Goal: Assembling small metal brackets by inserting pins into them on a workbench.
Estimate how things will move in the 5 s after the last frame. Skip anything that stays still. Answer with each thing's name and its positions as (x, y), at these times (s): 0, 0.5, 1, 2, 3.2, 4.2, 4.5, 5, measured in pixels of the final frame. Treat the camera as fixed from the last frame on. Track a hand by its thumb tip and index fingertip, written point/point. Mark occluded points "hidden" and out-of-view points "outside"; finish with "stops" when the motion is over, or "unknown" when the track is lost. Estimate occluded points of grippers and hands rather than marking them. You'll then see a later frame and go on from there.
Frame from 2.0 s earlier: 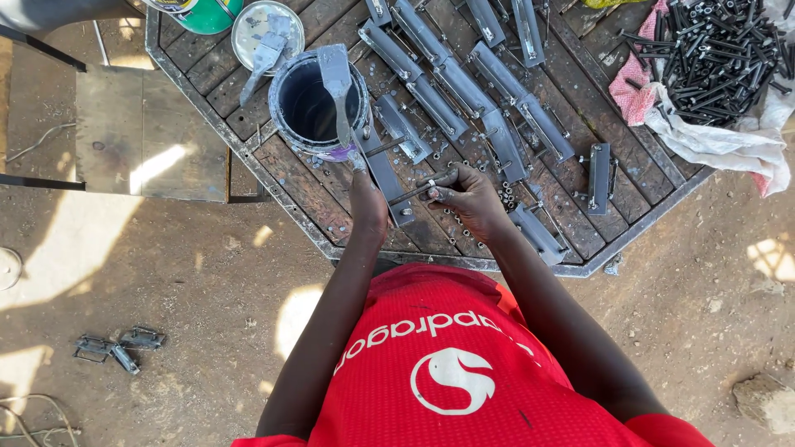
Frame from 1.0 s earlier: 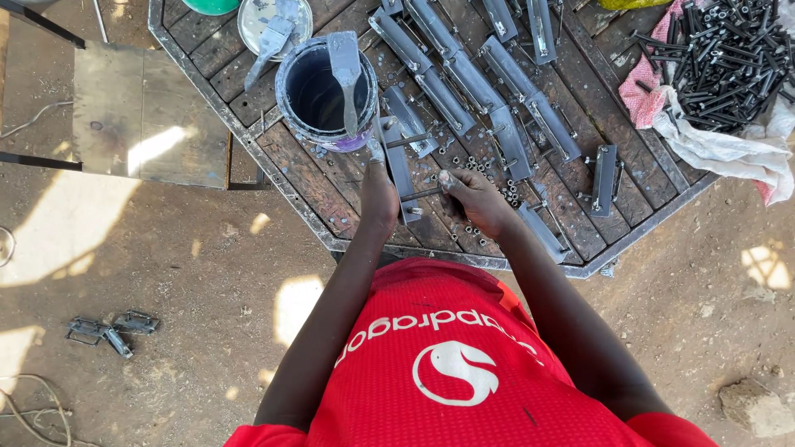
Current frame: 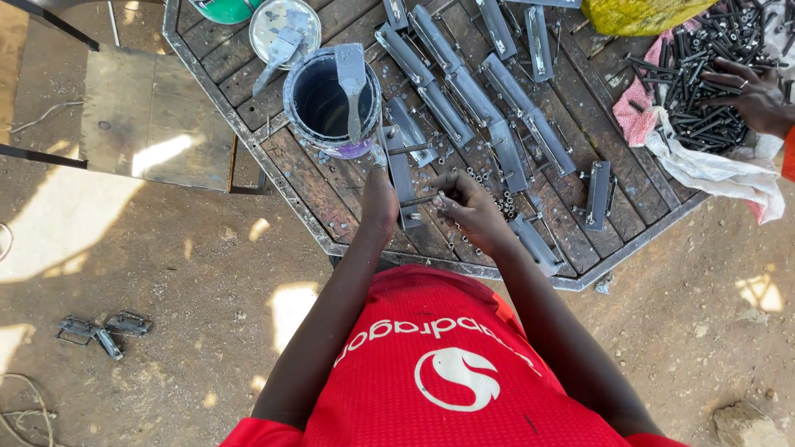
gray metal bracket with bolts: (401, 178) (401, 187) (385, 170) (357, 131) (357, 156) (385, 208) (381, 199) (364, 205)
left hand: (386, 185)/(377, 160) (389, 200)/(388, 175) (369, 173)/(369, 151) (345, 115)/(357, 122) (338, 138)/(339, 131) (365, 196)/(355, 191) (361, 191)/(349, 186) (339, 192)/(332, 188)
right hand: (434, 199)/(433, 183) (440, 196)/(432, 211) (435, 208)/(440, 188) (368, 196)/(370, 182) (374, 211)/(387, 209) (474, 224)/(465, 197) (475, 211)/(470, 202) (474, 196)/(472, 194)

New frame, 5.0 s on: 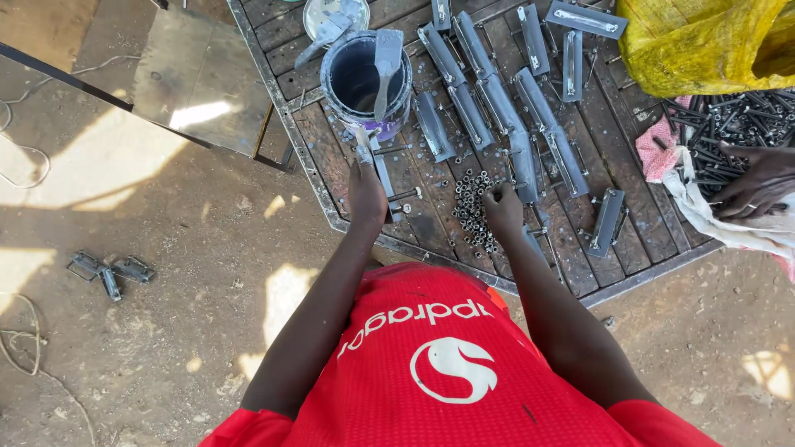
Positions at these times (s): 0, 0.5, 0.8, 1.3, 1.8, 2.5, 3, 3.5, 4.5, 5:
gray metal bracket with bolts: (383, 178) (379, 181) (380, 178) (411, 183) (409, 184) (415, 181) (413, 179) (420, 178) (429, 171) (429, 172)
left hand: (362, 159)/(356, 157) (364, 168)/(358, 163) (363, 163)/(358, 157) (396, 163)/(394, 159) (391, 168)/(397, 158) (401, 164)/(402, 152) (407, 178)/(403, 157) (406, 153)/(408, 144) (415, 153)/(415, 146) (417, 150)/(418, 143)
right hand: (491, 193)/(489, 192) (459, 205)/(473, 200) (470, 197)/(474, 193) (449, 164)/(453, 161) (451, 162)/(460, 165) (443, 161)/(445, 162) (447, 163)/(443, 155) (460, 148)/(451, 165) (464, 152)/(447, 173) (452, 160)/(454, 158)

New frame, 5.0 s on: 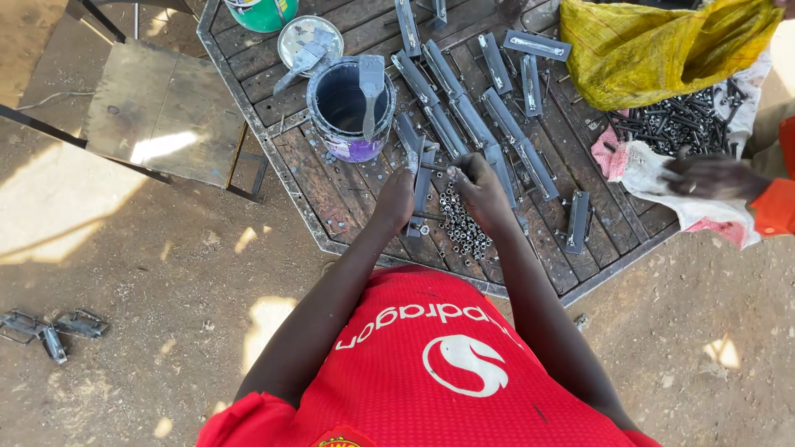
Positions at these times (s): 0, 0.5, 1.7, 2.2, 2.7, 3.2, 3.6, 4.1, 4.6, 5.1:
gray metal bracket with bolts: (422, 185) (416, 189) (420, 179) (418, 179) (419, 179) (422, 181) (429, 185) (446, 201) (494, 187) (561, 204)
left hand: (412, 164)/(408, 159) (400, 166)/(397, 160) (405, 170)/(412, 174) (408, 172)/(412, 177) (411, 173)/(415, 191) (414, 173)/(414, 176) (427, 171)/(417, 169) (441, 179)/(433, 177) (513, 169)/(500, 182) (574, 193)/(566, 198)
right hand: (451, 170)/(451, 169) (470, 185)/(466, 173) (438, 162)/(433, 147) (434, 157)/(447, 165) (440, 156)/(453, 164) (443, 170)/(455, 167) (461, 154)/(465, 158) (483, 171)/(474, 173) (526, 187)/(529, 183) (562, 220)/(576, 203)

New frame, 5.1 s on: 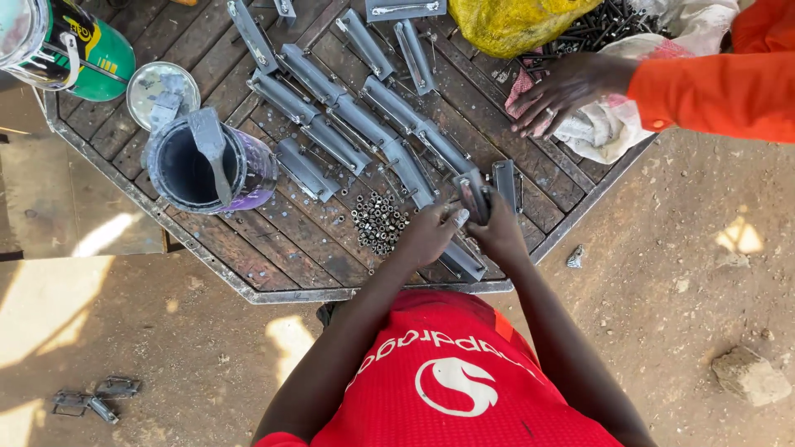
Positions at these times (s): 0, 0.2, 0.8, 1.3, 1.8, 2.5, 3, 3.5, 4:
gray metal bracket with bolts: (472, 199) (538, 190) (555, 196) stops
gray metal bracket with bolts: (446, 150) (446, 150) (446, 150) (448, 141) (377, 224) (304, 274) (285, 283) (296, 265) (305, 254)
left hand: (454, 211)/(456, 209) (435, 211)/(437, 225) (411, 215)/(416, 220) (388, 232)/(392, 238) (343, 208)/(373, 199) (276, 274)/(295, 267) (258, 279)/(276, 274) (270, 262)/(290, 259) (272, 257)/(284, 247)
right hand: (466, 228)/(482, 200) (518, 205)/(539, 192) (487, 157)/(505, 135) (444, 164)/(455, 151) (380, 220)/(372, 230) (385, 262)/(376, 227) (383, 232)/(381, 230) (379, 219)/(382, 212) (322, 241)/(329, 238)

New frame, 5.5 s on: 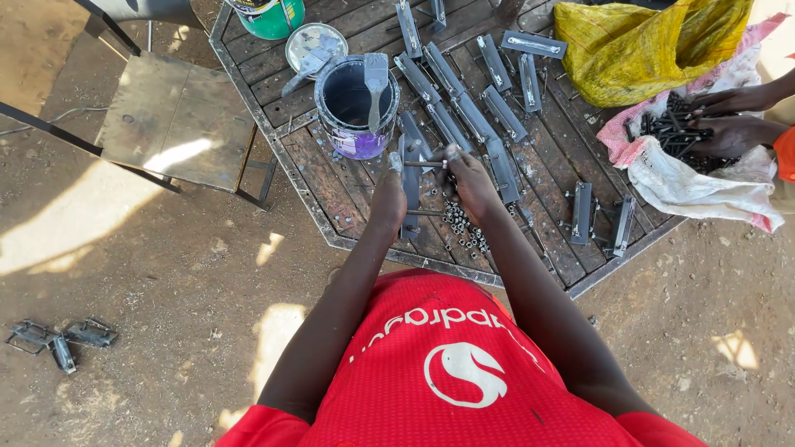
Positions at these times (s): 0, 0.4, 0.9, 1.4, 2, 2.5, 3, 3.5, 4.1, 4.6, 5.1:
gray metal bracket with bolts: (410, 189) (408, 192) (407, 189) (404, 177) (388, 175) (387, 173) (392, 167) (392, 167) (394, 168) (382, 178) (375, 181)
left hand: (404, 182)/(401, 178) (397, 185)/(397, 177) (395, 180)/(398, 177) (389, 152)/(400, 154) (362, 162)/(362, 169) (367, 155)/(364, 161) (370, 144)/(351, 146) (370, 144)/(351, 145) (369, 141)/(362, 146) (360, 165)/(361, 169) (358, 171)/(364, 179)
right hand: (450, 147)/(434, 159) (442, 159)/(440, 158) (446, 152)/(436, 179) (465, 156)/(461, 162) (429, 174)/(417, 166) (433, 180)/(426, 163) (435, 160)/(430, 169) (430, 170)/(429, 187) (426, 171)/(428, 186) (448, 174)/(440, 168) (422, 184)/(416, 175)

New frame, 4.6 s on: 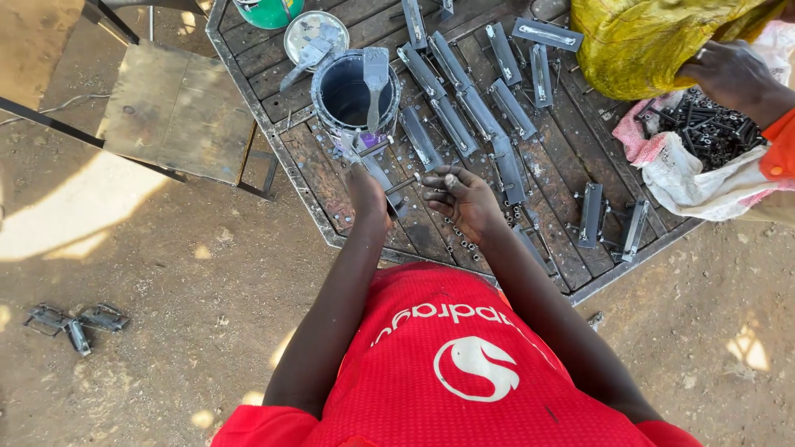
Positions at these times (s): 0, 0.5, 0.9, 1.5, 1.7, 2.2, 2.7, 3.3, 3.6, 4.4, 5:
gray metal bracket with bolts: (379, 178) (372, 181) (374, 176) (375, 158) (378, 158) (382, 159) (376, 171) (376, 187) (381, 193) (385, 195) (399, 191)
left hand: (356, 165)/(358, 168) (354, 172)/(360, 178) (362, 159)/(364, 169) (371, 141)/(371, 156) (373, 132)/(367, 142) (371, 139)/(346, 144) (366, 153)/(370, 163) (364, 177)/(366, 184) (364, 180)/(364, 183) (372, 180)/(371, 185) (389, 174)/(386, 176)
right hand: (446, 178)/(438, 171) (418, 190)/(412, 180) (419, 184)/(415, 177) (416, 190)/(415, 182) (408, 190)/(420, 189) (411, 194)/(415, 186) (408, 205)/(410, 194) (410, 211)/(418, 220) (458, 198)/(453, 187) (471, 184)/(465, 180) (466, 175)/(462, 173)

